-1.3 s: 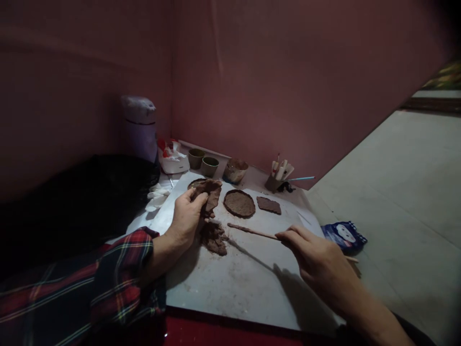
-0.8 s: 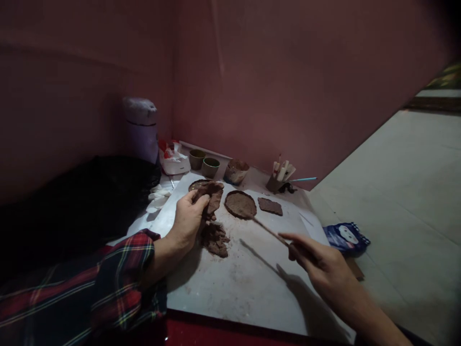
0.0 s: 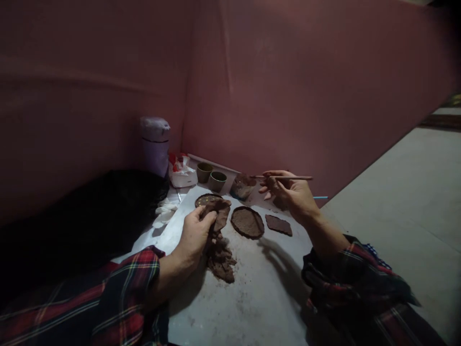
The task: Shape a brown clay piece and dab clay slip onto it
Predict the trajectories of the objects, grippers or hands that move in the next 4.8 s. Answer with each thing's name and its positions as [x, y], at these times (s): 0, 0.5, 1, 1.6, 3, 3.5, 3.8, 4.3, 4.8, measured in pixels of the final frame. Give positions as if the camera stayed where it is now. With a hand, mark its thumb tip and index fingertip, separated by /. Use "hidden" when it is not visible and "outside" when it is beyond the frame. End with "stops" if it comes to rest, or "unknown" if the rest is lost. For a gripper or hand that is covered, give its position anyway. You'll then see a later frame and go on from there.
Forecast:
brown clay piece: [220, 212] [220, 215] [221, 214] [221, 216] [244, 242] [246, 250] [245, 250] [245, 246] [248, 250]
long wooden brush: [282, 178] [269, 174] [255, 178] [334, 232] [382, 272] [365, 297] [356, 299] [375, 293] [373, 287]
clay-stained plastic slip cup: [243, 186] [243, 186] [242, 185] [278, 223] [287, 254] stops
left hand: [221, 212]/[221, 209] [221, 211]/[220, 210] [221, 211]/[220, 209] [223, 214]/[223, 210] [256, 260]/[251, 233] [257, 272]/[260, 247] [256, 270]/[259, 242] [256, 267]/[255, 237] [257, 272]/[258, 243]
right hand: [266, 177]/[264, 176] [250, 179]/[251, 175] [247, 183]/[248, 178] [300, 231]/[293, 234] [357, 256]/[346, 257] [331, 280]/[321, 276] [333, 283]/[323, 277] [345, 274]/[336, 271] [327, 264]/[318, 265]

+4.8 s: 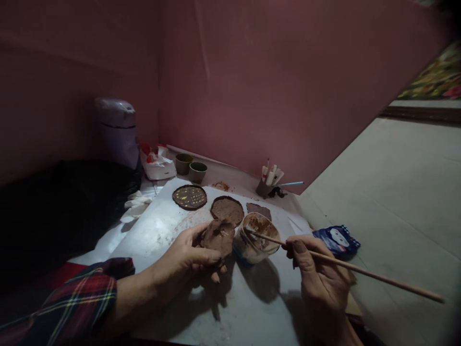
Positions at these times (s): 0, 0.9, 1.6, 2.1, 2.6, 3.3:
long wooden brush: [331, 260] [318, 273] [291, 288] [258, 279] [260, 280] [298, 274]
left hand: [225, 258]/[230, 230] [226, 264]/[235, 238] [226, 263]/[234, 234] [225, 264]/[233, 236] [223, 257]/[230, 231] [222, 254]/[226, 231]
right hand: [294, 244]/[286, 246] [289, 259]/[279, 258] [291, 289]/[276, 282] [272, 304]/[255, 282] [281, 307]/[262, 288] [357, 299]/[314, 285]

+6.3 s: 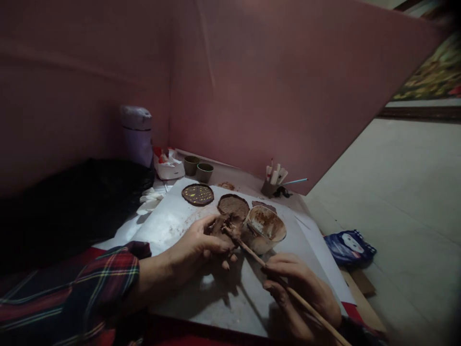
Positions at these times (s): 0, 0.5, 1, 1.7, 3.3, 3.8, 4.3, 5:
brown clay piece: [226, 232] [228, 234] [227, 235] [231, 245] [228, 238] [232, 238] [232, 233] [233, 237]
long wooden brush: [281, 283] [291, 282] [278, 276] [282, 285] hidden [279, 282] [350, 283] [367, 251]
left hand: [231, 251]/[235, 225] [233, 256]/[241, 226] [232, 258]/[240, 223] [234, 268]/[244, 231] [226, 257]/[238, 230] [229, 253]/[241, 235] [231, 253]/[237, 224] [231, 260]/[240, 224]
right hand: [268, 279]/[268, 270] [283, 277]/[277, 272] [274, 279]/[268, 274] [293, 309]/[280, 280] unknown

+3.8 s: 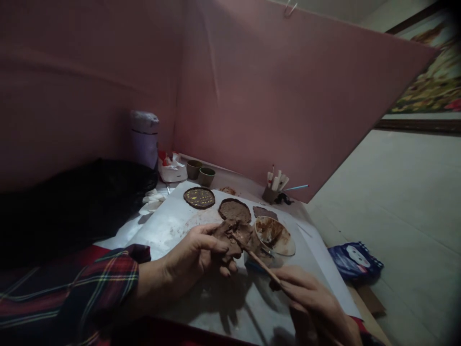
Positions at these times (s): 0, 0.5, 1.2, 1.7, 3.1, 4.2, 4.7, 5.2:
long wooden brush: [279, 283] [352, 286] [369, 254] [316, 289] hidden [310, 288] [293, 286] [289, 284]
left hand: [230, 253]/[242, 237] [232, 254]/[239, 226] [232, 260]/[241, 226] [239, 262]/[243, 236] [236, 263]/[245, 236] [230, 255]/[243, 232] [231, 254]/[244, 234] [231, 259]/[245, 237]
right hand: [298, 310]/[278, 287] [350, 274]/[325, 270] [346, 233]/[337, 242] [305, 281]/[291, 278] unknown

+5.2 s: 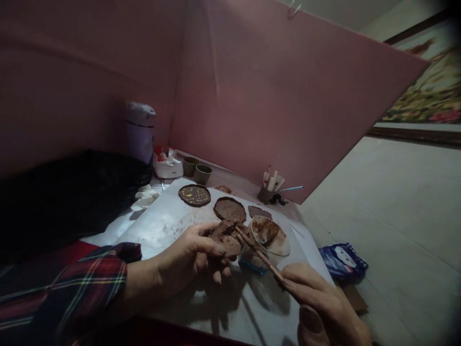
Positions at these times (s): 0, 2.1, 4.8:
long wooden brush: [283, 282] hidden [335, 263]

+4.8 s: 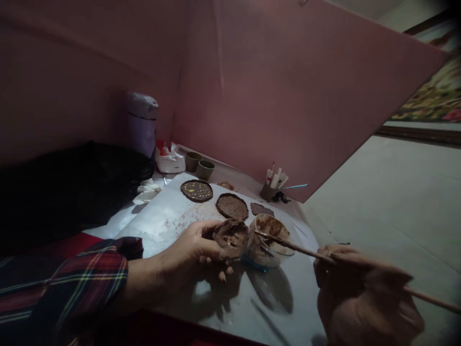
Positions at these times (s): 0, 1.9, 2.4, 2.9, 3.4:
long wooden brush: [346, 266] [276, 288] [352, 272] [356, 255] [326, 285]
right hand: [386, 268]/[340, 264] [281, 306]/[267, 280] [309, 253]/[301, 258] [359, 235]/[340, 248] [328, 274]/[303, 275]

